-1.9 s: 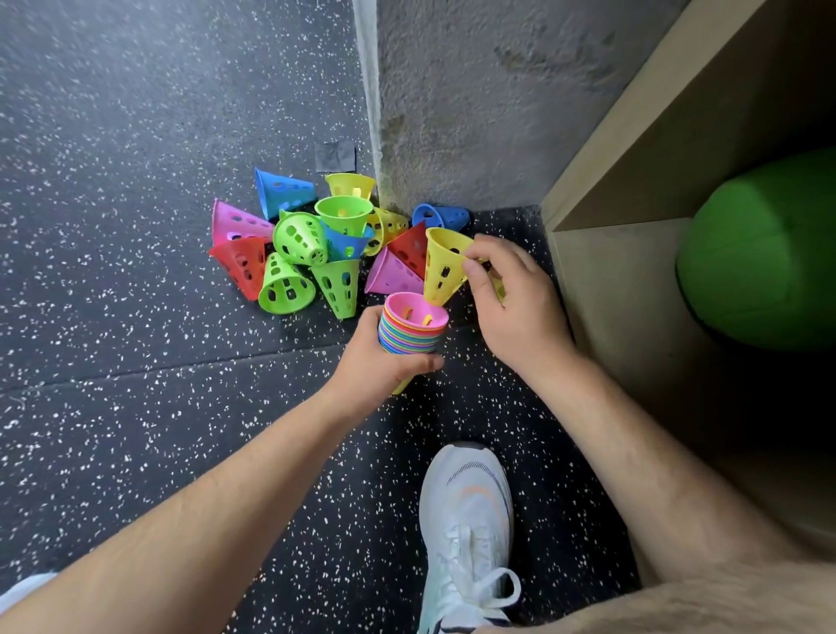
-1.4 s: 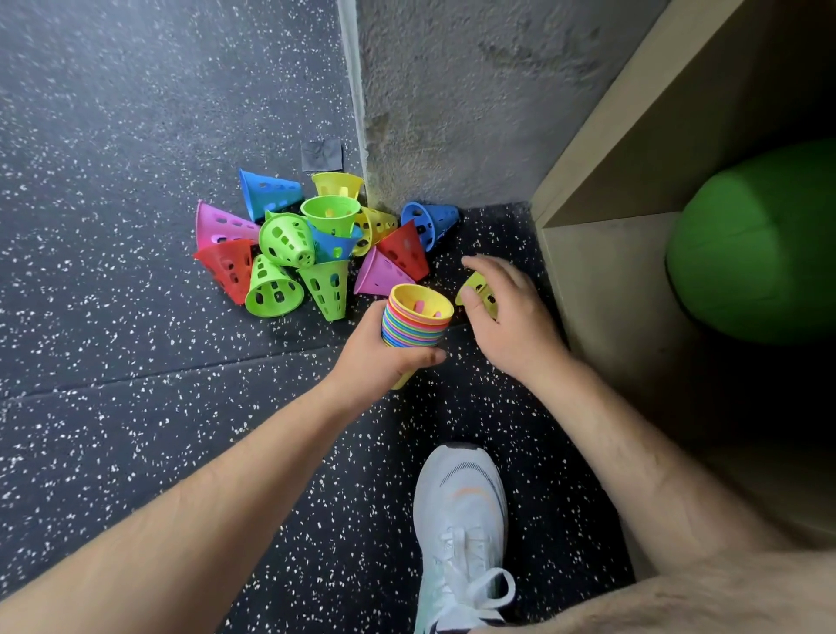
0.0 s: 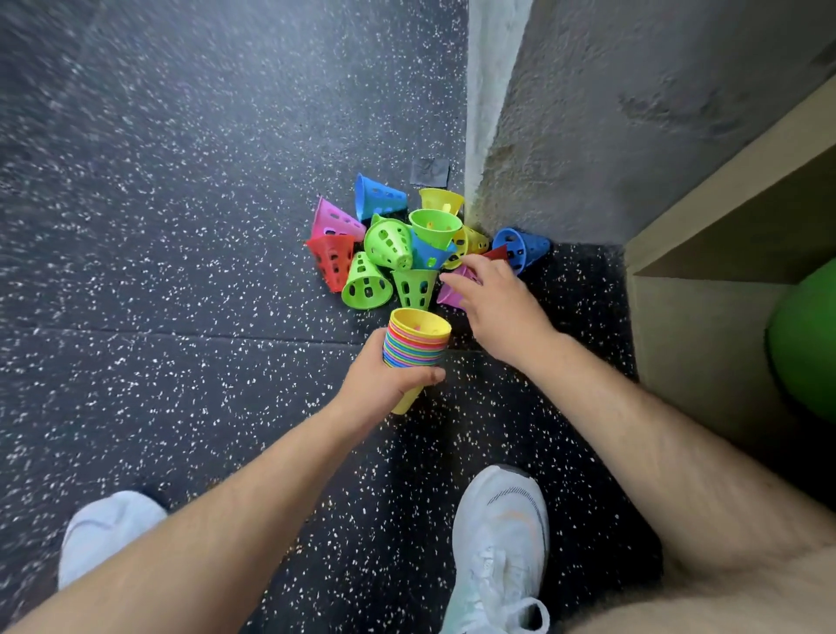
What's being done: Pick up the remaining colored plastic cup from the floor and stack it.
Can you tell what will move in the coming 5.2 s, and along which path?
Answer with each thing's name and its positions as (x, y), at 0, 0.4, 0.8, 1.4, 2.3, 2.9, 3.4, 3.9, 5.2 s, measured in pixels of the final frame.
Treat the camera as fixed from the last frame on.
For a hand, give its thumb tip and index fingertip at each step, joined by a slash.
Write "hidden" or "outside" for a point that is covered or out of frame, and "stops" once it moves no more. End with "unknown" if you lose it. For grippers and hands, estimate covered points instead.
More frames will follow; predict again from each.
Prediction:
stack of multicolored cups with yellow tip: (414, 353) (406, 355) (392, 340) (347, 314) (401, 333) (396, 342) (387, 343) (403, 348) (408, 338)
yellow perforated cup: (419, 324) (402, 326) (353, 308) hidden hidden hidden hidden hidden hidden
pink perforated cup: (456, 288) (464, 289) (391, 293) (349, 283) (399, 303) hidden hidden hidden hidden
green perforated cup: (388, 243) (388, 243) (388, 243) (382, 241) (424, 270) (398, 311) (391, 314) hidden hidden
green perforated cup: (414, 288) (414, 288) (414, 288) (414, 288) (414, 288) (414, 288) (440, 317) (405, 296) (413, 307)
left hand: (444, 375)/(414, 342) (436, 379)/(406, 344) (422, 363)/(396, 328) (376, 335)/(350, 310) (431, 362)/(406, 326) (427, 367)/(391, 333) (414, 370)/(386, 335) (431, 375)/(400, 337) (434, 368)/(407, 333)
right hand: (470, 303)/(448, 273) (477, 291)/(475, 288) (408, 293)/(406, 289) (374, 267)/(373, 219) (426, 273)/(440, 260) (434, 316)/(433, 289) (458, 292)/(452, 296) (429, 287)/(424, 282) (468, 241)/(458, 241)

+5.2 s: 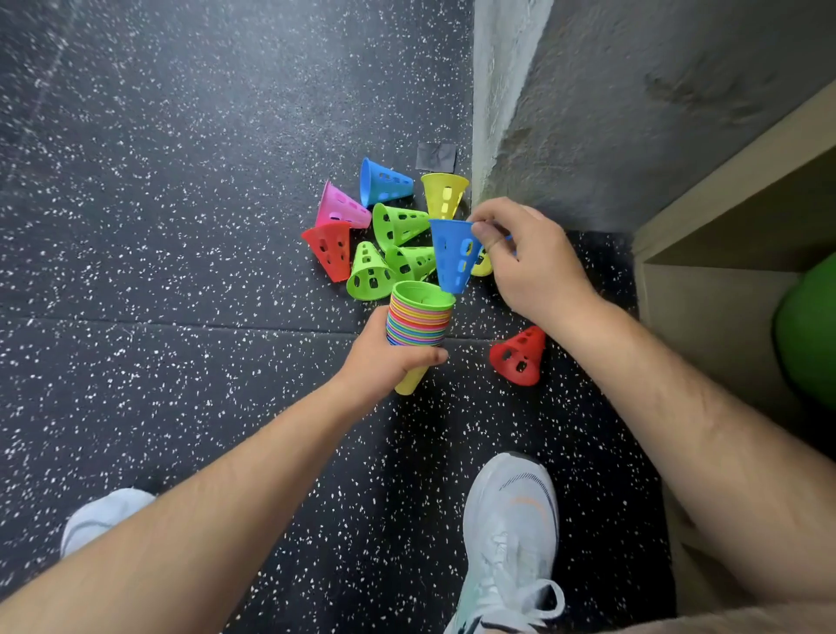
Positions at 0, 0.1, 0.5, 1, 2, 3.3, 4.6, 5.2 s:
stack of multicolored cups with yellow tip: (418, 327) (424, 327) (456, 348) (504, 372) (487, 364) (474, 311) (429, 312) (393, 320)
blue perforated cup: (455, 252) (449, 264) (468, 319) (526, 348) (507, 339) hidden hidden hidden
red perforated cup: (519, 356) (519, 356) (565, 360) (615, 366) (573, 301) (483, 281) hidden hidden
blue perforated cup: (534, 235) (534, 235) (534, 235) (534, 235) (534, 235) (525, 228) (435, 280) hidden
yellow perforated cup: (482, 264) (482, 264) (482, 264) (482, 264) (482, 264) (482, 264) (467, 226) (364, 267)
left hand: (446, 357)/(416, 322) (450, 359)/(421, 322) (484, 385)/(456, 348) (520, 413)/(501, 371) (506, 402)/(483, 358) (498, 346)/(472, 308) (453, 345)/(426, 313) (418, 349)/(391, 317)
right hand: (482, 228)/(471, 227) (477, 240)/(466, 239) (520, 319)/(511, 307) (609, 378)/(629, 368) (608, 294)/(609, 278) (549, 223)/(544, 222) (461, 256)/(483, 225) (375, 279)/(395, 265)

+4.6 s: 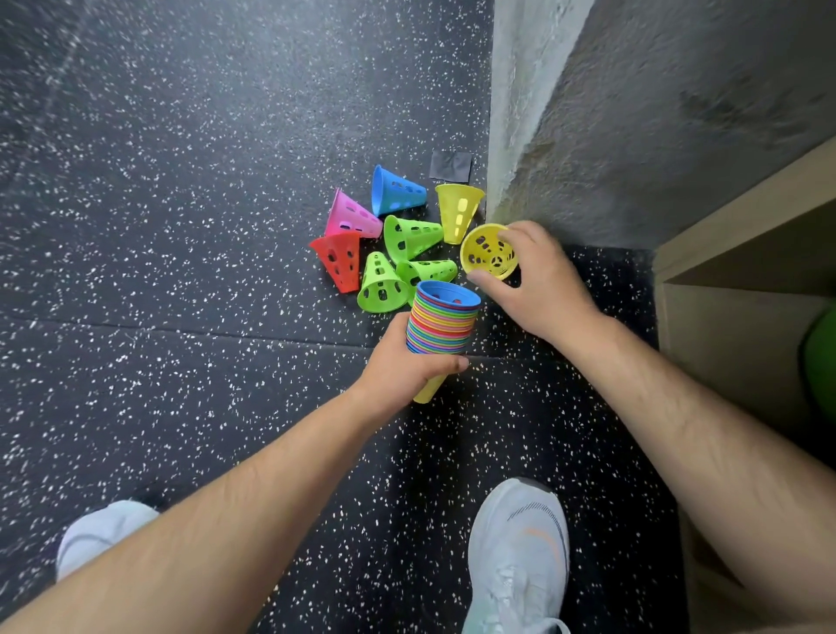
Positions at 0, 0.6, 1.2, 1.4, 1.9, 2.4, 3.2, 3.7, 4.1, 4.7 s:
stack of multicolored cups with yellow tip: (440, 329) (403, 337) (372, 332) (370, 330) (372, 332) (368, 336) (311, 333) (306, 324) (293, 304) (299, 303)
yellow perforated cup: (489, 251) (404, 294) (372, 299) (369, 297) (371, 299) hidden hidden hidden hidden hidden
green perforated cup: (426, 273) (426, 273) (418, 280) (429, 281) (435, 249) (366, 298) (317, 302) hidden hidden hidden
green perforated cup: (381, 285) (381, 285) (381, 285) (381, 285) (381, 285) (381, 285) (382, 239) (312, 290) (301, 275) (307, 273)
red perforated cup: (338, 259) (338, 259) (338, 259) (338, 259) (338, 259) (338, 259) (338, 259) (338, 259) (338, 260) (335, 227)
left hand: (465, 366)/(437, 329) (428, 370)/(401, 332) (405, 354)/(369, 319) (403, 353)/(366, 318) (403, 356)/(365, 320) (398, 358)/(362, 322) (341, 357)/(306, 328) (340, 345)/(303, 311) (321, 332)/(285, 299) (326, 330)/(289, 295)
right hand: (476, 273)/(499, 240) (387, 297)/(407, 280) (443, 296)/(418, 280) (440, 284)/(449, 281) (426, 285)/(446, 241) (368, 319)/(366, 281) (357, 273)/(391, 227) (314, 318)/(311, 276) (338, 249)/(341, 227) (354, 214)/(350, 211)

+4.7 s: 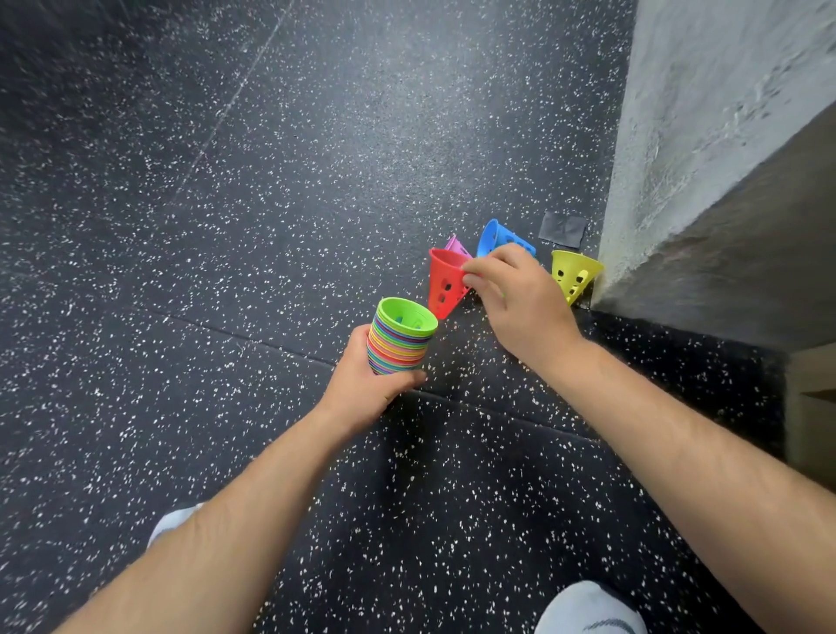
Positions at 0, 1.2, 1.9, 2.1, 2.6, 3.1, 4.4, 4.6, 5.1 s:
stack of multicolored cups with yellow tip: (397, 346) (380, 345) (382, 345) (391, 346) (470, 348) (464, 341) (445, 312) (454, 312) (496, 325)
red perforated cup: (447, 281) (384, 308) hidden hidden hidden hidden hidden hidden hidden
pink perforated cup: (456, 246) (427, 261) (389, 308) (404, 310) (480, 312) (468, 305) hidden hidden hidden
green perforated cup: (511, 311) (511, 311) (511, 311) (511, 311) (512, 304) (529, 260) (461, 267) (473, 269) hidden
blue perforated cup: (502, 239) (502, 239) (502, 239) (502, 239) (502, 239) (502, 239) (506, 245) (502, 218) (522, 284)
left hand: (419, 378)/(389, 336) (403, 373)/(370, 337) (408, 376)/(376, 336) (413, 379)/(385, 337) (486, 386)/(459, 342) (483, 376)/(452, 340) (473, 342)/(442, 316) (485, 343)/(449, 316) (524, 364)/(495, 330)
right hand: (473, 276)/(468, 270) (438, 257)/(434, 257) (410, 332)/(398, 313) (452, 325)/(435, 299) (549, 319)/(503, 304) (549, 267)/(539, 255) (533, 256)/(513, 248) (525, 230)/(518, 226) (550, 276)/(545, 272)

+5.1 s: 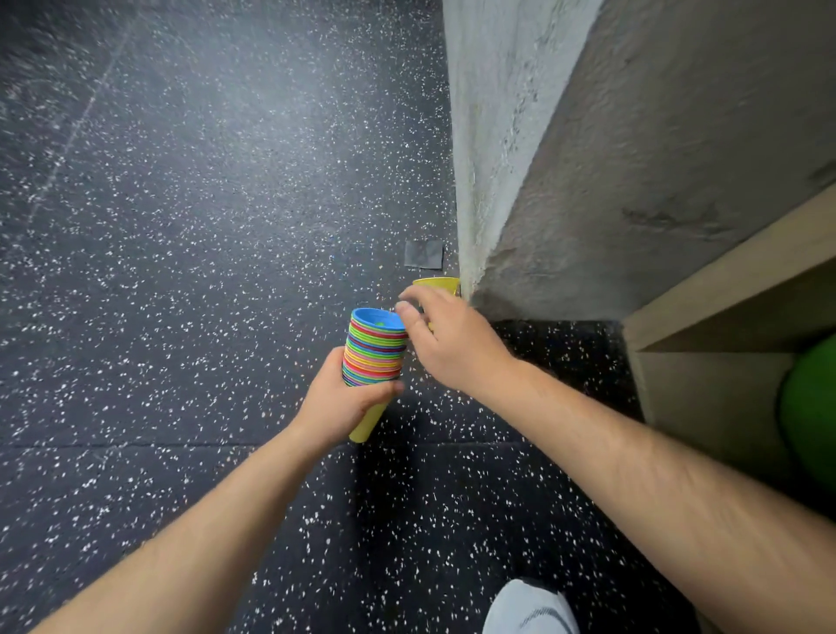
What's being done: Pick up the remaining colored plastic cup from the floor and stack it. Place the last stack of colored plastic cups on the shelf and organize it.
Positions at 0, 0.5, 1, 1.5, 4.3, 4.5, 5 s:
stack of multicolored cups with yellow tip: (372, 362) (369, 362) (393, 377) (428, 403) hidden hidden hidden
blue perforated cup: (379, 320) (376, 321) (398, 332) hidden hidden hidden hidden
yellow perforated cup: (439, 286) (429, 326) (431, 300) (434, 318) hidden hidden hidden
left hand: (404, 393)/(376, 365) (399, 391)/(369, 366) (421, 411)/(395, 381) (462, 447)/(441, 389) unknown
right hand: (403, 307)/(401, 303) (440, 310)/(433, 297) (450, 291)/(447, 286) (466, 433)/(447, 335) unknown

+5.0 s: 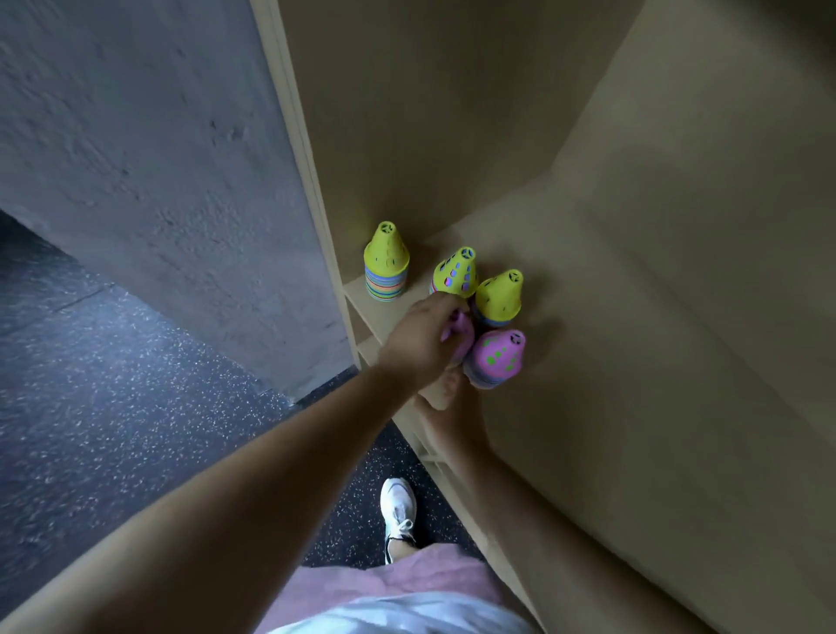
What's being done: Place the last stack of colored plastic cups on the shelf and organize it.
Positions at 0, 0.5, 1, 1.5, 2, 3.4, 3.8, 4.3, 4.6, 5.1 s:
cup stack with pink tip and blue holes: (457, 337) (418, 332) (386, 179) (385, 205) stops
cup stack with pink tip and green holes: (495, 358) (495, 358) (495, 358) (495, 358) (495, 358) (454, 292) (407, 84) (396, 162) (386, 156) (386, 156)
left hand: (459, 333)/(459, 321) (411, 337)/(408, 308) (405, 166)/(388, 127) (376, 206)/(391, 150) (415, 274)/(425, 243) (468, 280)/(459, 237) (414, 24)/outside (381, 160)/(394, 78) (454, 221)/(461, 184) (468, 287)/(474, 257)
right hand: (411, 395)/(436, 368) (410, 373)/(446, 341) (381, 252)/(410, 240) (372, 259)/(389, 256) (422, 302)/(433, 284) (431, 342)/(457, 313) (386, 172)/(425, 135) (395, 237)/(421, 201) (465, 255)/(491, 216) (487, 308)/(509, 281)

